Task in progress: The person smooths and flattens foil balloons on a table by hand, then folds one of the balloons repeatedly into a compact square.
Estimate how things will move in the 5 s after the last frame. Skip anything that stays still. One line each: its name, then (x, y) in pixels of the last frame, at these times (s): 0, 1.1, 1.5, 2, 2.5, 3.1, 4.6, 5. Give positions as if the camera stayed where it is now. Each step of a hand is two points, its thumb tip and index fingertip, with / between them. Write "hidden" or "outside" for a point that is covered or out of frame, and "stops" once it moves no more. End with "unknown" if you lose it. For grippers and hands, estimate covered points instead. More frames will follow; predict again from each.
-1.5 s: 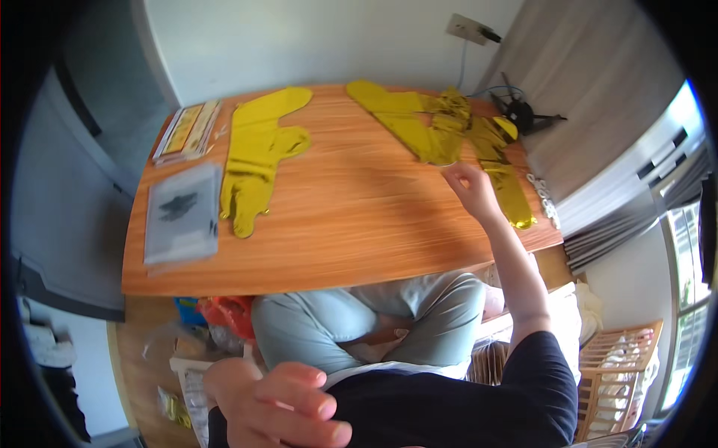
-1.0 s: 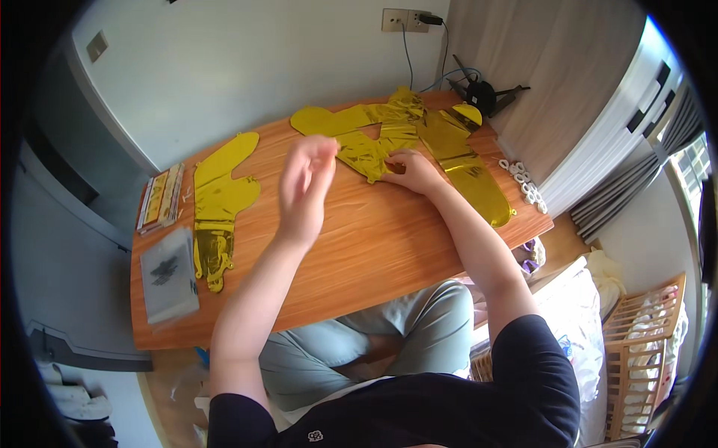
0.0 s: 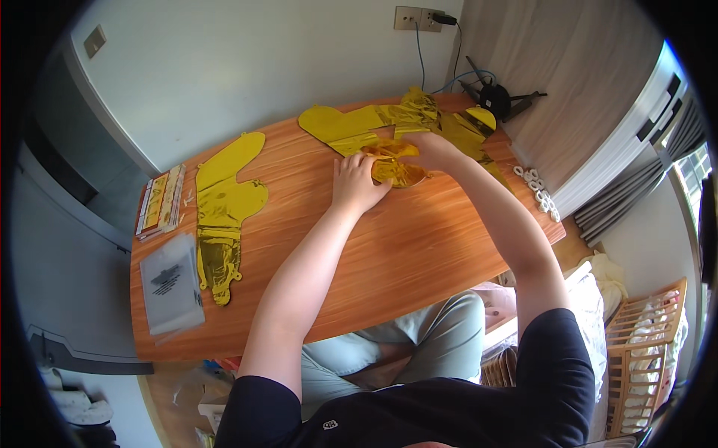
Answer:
gold foil letter A balloon: (387, 137) (495, 52) (582, 309) (412, 266) (328, 251) (276, 278) stops
gold foil letter F balloon: (224, 206) (224, 206) (224, 206) (224, 206) (224, 206) (222, 213) (275, 61) (329, 164)
left hand: (388, 180)/(372, 160) (390, 158)/(357, 119) (505, 306)/(523, 273) (324, 256)/(312, 251) (270, 242)/(253, 222) (229, 297)/(202, 284) (237, 292)/(223, 287) (222, 304)/(194, 295)
right hand: (397, 151)/(404, 143) (558, 75)/(554, 58) (591, 396)/(620, 380) (475, 179)/(496, 127) (386, 270)/(378, 245) (247, 280)/(241, 271) (327, 90)/(320, 81) (358, 271)/(346, 267)

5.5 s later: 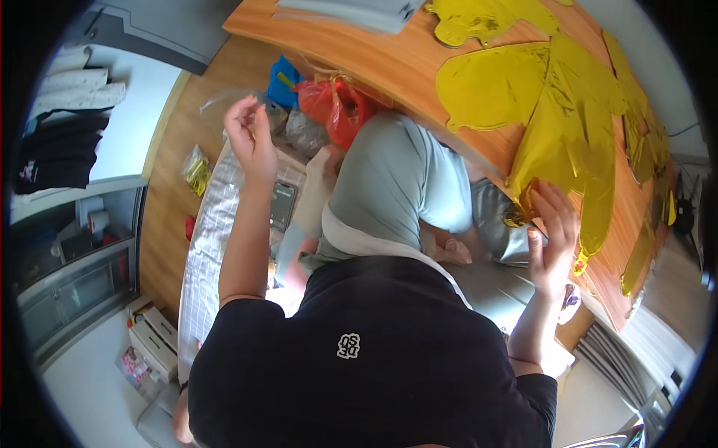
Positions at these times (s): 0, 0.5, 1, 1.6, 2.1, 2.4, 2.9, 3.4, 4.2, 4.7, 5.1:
gold foil letter A balloon: (522, 92) (522, 92) (510, 88) (514, 81) (503, 70) stops
left hand: (264, 110)/(250, 97) (462, 165)/(479, 143) (479, 150)/(489, 116) (467, 121)/(485, 97) (619, 242)/(629, 239) (624, 249)/(635, 244) (625, 240)/(627, 242) (626, 243)/(629, 243) (626, 245)/(630, 244) stops
right hand: (526, 223)/(535, 194) (543, 215)/(553, 202) (538, 216)/(547, 204) (621, 268)/(627, 264) (617, 272)/(621, 270) (622, 269)/(622, 269) (627, 273)/(627, 272) (623, 271)/(624, 270) (620, 284)/(621, 276) (621, 273)/(620, 269) (626, 271)/(624, 269)

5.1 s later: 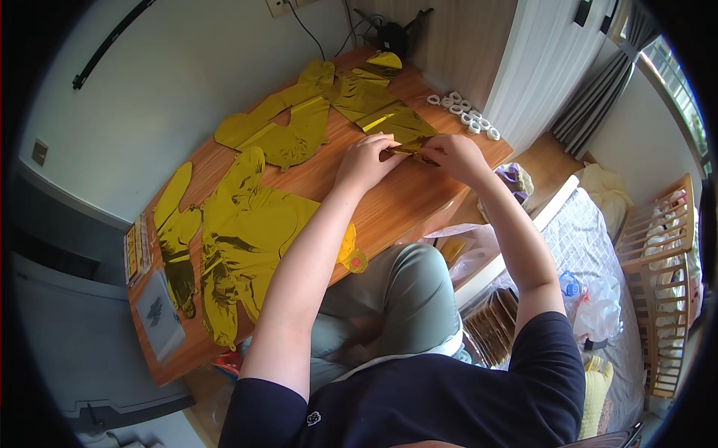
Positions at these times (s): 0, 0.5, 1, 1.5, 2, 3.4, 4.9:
gold foil letter L balloon: (379, 116) (381, 117) (382, 118) (378, 115) (407, 105) outside (260, 218)
left hand: (401, 155)/(395, 143) (401, 159)/(396, 133) (398, 150)/(393, 140) (402, 157)/(396, 128) (418, 138)/(401, 121) (377, 111)/(382, 115) (233, 241)/(190, 217)
right hand: (425, 153)/(427, 153) (425, 141)/(431, 141) (432, 157)/(429, 144) (436, 138)/(438, 137) (458, 110)/(450, 93) unknown

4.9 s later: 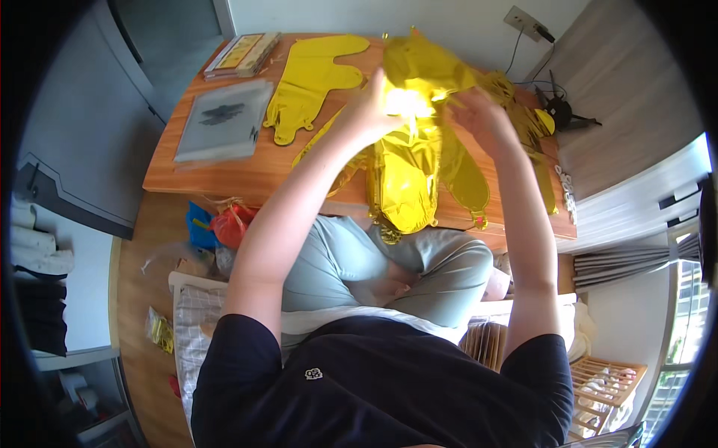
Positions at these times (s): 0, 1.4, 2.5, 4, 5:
gold foil letter L balloon: (413, 129) (392, 142) (395, 150) stops
left hand: (410, 124)/(381, 73) (359, 147)/(353, 113) (275, 167)/(273, 145) (371, 153)/(376, 103) (368, 142)/(363, 101)
right hand: (465, 99)/(461, 95) (436, 156)/(437, 145) (461, 144)/(444, 140) (443, 167)/(440, 155) (441, 172)/(440, 157)

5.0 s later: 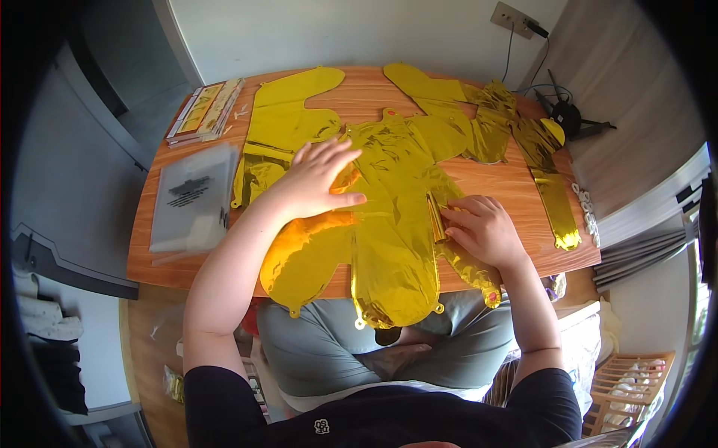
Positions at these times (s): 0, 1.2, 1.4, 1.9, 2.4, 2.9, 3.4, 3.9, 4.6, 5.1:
left hand: (362, 207)/(350, 152) (369, 214)/(362, 156) (368, 212)/(361, 155) (362, 196)/(360, 143) (362, 197)/(365, 145) (363, 199)/(366, 157) (351, 183)/(343, 148) (353, 198)/(355, 151) (348, 183)/(355, 152) (365, 179)/(357, 141)
right hand: (452, 230)/(449, 212) (455, 224)/(455, 204) (456, 224)/(454, 204) (453, 224)/(455, 202) (453, 226)/(453, 198) (454, 226)/(454, 201) (456, 227)/(455, 201) (512, 184)/(500, 178) (462, 219)/(458, 207) (461, 219)/(457, 204)

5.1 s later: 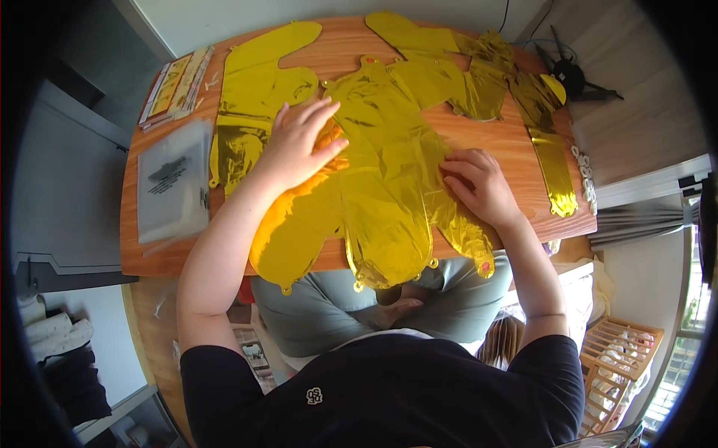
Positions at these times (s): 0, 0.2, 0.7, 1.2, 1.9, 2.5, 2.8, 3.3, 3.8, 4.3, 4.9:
gold foil letter L balloon: (384, 162) (384, 162) (384, 162) (384, 162) (398, 153) (389, 156) (385, 160) (391, 160) stops
left hand: (347, 141)/(336, 100) (355, 163)/(347, 113) (355, 169)/(351, 123) (353, 166)/(349, 121) unknown
right hand: (452, 180)/(448, 165) (454, 181)/(449, 168) (457, 178)/(449, 167) (478, 135)/(468, 128) (429, 71)/(448, 60) (424, 60)/(431, 56) (395, 48)/(381, 52) (391, 79)/(389, 69) (379, 81)/(382, 69) (368, 97)/(382, 65) (379, 80)/(388, 50)

